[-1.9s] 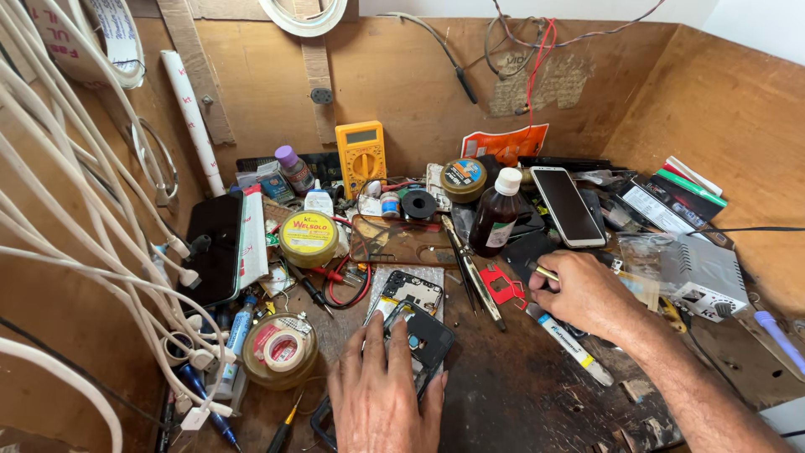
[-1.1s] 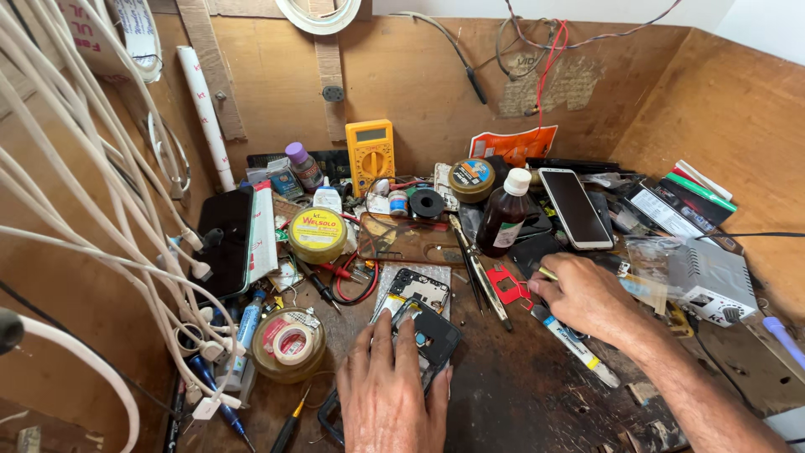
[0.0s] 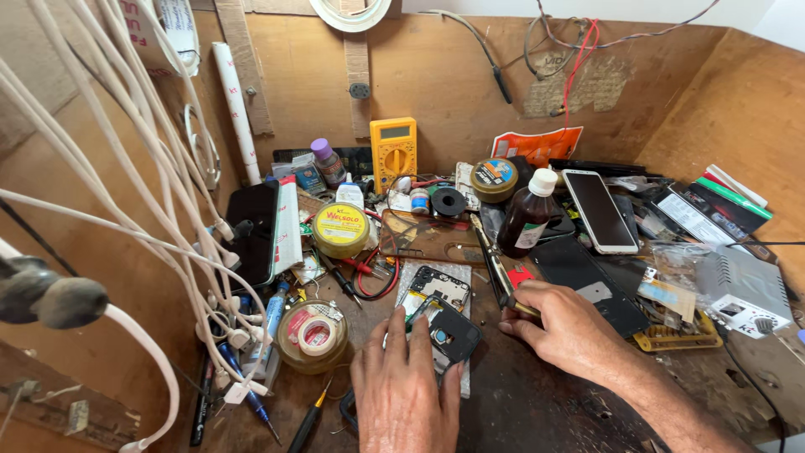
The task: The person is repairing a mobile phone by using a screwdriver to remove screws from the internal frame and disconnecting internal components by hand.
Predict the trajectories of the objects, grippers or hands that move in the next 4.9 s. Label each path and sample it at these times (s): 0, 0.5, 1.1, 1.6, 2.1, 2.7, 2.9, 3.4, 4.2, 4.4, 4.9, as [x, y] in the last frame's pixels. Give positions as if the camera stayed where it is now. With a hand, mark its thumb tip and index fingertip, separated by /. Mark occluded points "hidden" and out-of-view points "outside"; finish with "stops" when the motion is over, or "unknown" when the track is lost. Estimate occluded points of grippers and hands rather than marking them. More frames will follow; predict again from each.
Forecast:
brass precision screwdriver: [525, 308] [512, 293] [454, 255] [448, 251] [443, 254] [416, 265] [416, 266] [420, 263] [443, 225] [440, 238] [440, 247]
black phone inner frame: [445, 340] [442, 342] [435, 359] [435, 359] [435, 359] [428, 350] [428, 350] [429, 346] [431, 341] stops
left hand: [454, 372]/[418, 309] [444, 356]/[413, 307] [423, 278]/[430, 266] [421, 270]/[414, 262] [414, 294]/[387, 262] [455, 373]/[385, 287] [452, 374]/[383, 288] [446, 372]/[380, 287] [455, 372]/[391, 294] [456, 370]/[392, 298] [457, 365]/[389, 295]
right hand: [502, 326]/[512, 319] [503, 301]/[508, 283] [442, 266]/[454, 266] [433, 261]/[437, 255] [433, 269]/[440, 257] [409, 280]/[419, 267] [408, 281]/[419, 266] [410, 277]/[417, 264] [434, 232]/[432, 225] [439, 237]/[451, 208] [436, 245]/[451, 210]

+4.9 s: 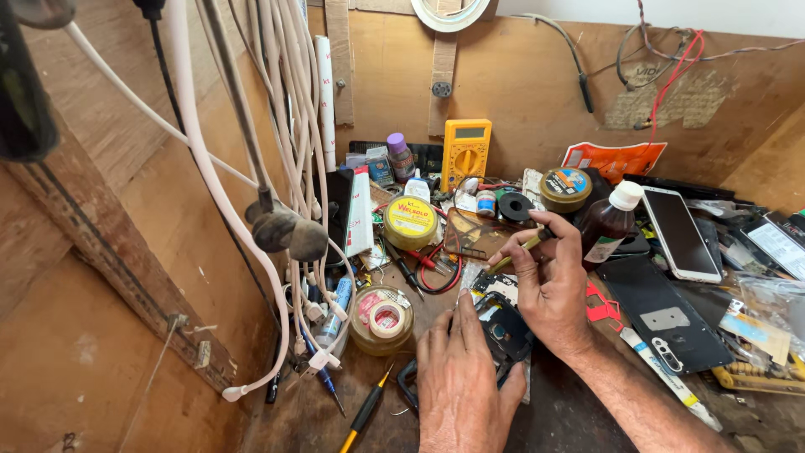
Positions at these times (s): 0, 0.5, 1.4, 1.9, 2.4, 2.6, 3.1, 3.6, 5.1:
brass precision screwdriver: [516, 252] [512, 255] [508, 254] [499, 246] [503, 243] [486, 241] [493, 241] stops
right hand: [512, 249]/[532, 216] [508, 252]/[527, 218] [504, 252]/[522, 218] [490, 260]/[493, 222] [479, 251]/[502, 229] [473, 258]/[482, 228] [472, 256]/[486, 224] [477, 256]/[487, 227] [478, 258]/[485, 232]

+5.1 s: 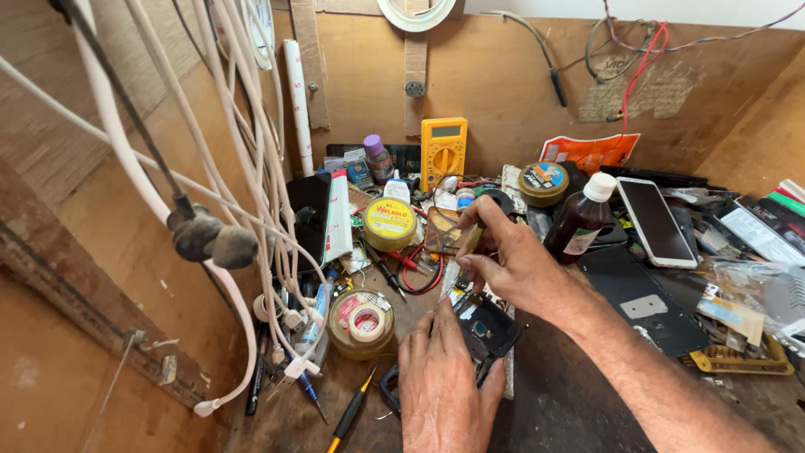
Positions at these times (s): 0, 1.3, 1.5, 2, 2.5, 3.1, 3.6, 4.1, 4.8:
brass precision screwdriver: [472, 242] [473, 246] [474, 248] [582, 253] [577, 267] [568, 270] [565, 271] [563, 266] [680, 254]
black phone inner frame: [481, 342] [484, 347] [487, 351] [498, 343] [495, 335] [492, 332] [490, 333] [493, 331] [496, 335]
right hand: [457, 259]/[464, 233] [456, 261]/[473, 230] [455, 260]/[473, 228] [564, 257]/[587, 218] [564, 267]/[585, 230] [554, 272]/[571, 238] [549, 274]/[564, 241] [547, 268]/[565, 237] [663, 250]/[657, 257]

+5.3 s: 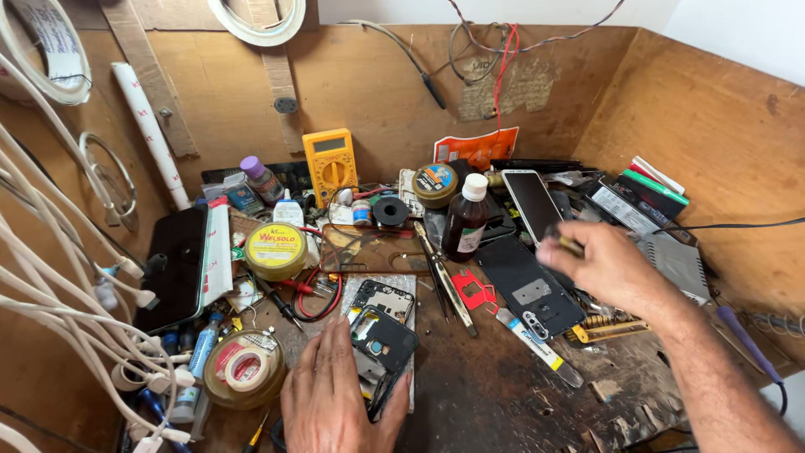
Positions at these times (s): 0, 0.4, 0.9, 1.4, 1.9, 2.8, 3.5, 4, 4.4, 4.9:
brass precision screwdriver: [567, 244] [567, 255] [564, 257] [556, 257] [551, 264] [531, 297] [540, 294] [526, 305] [517, 310] [495, 303]
black phone inner frame: [375, 355] [371, 353] [374, 349] [343, 382] stops
left hand: [400, 383]/[338, 312] [393, 381]/[341, 314] [387, 371]/[347, 323] [435, 364]/[413, 327] [499, 388]/[489, 370] [496, 392]/[488, 368] stops
right hand: [541, 253]/[548, 250] [543, 276]/[554, 272] [537, 275]/[546, 270] [530, 265]/[544, 274] [524, 277]/[535, 272] [519, 327]/[527, 311] [512, 314]/[529, 306] [510, 330]/[514, 317] [509, 326]/[514, 313] [484, 323]/[491, 310]

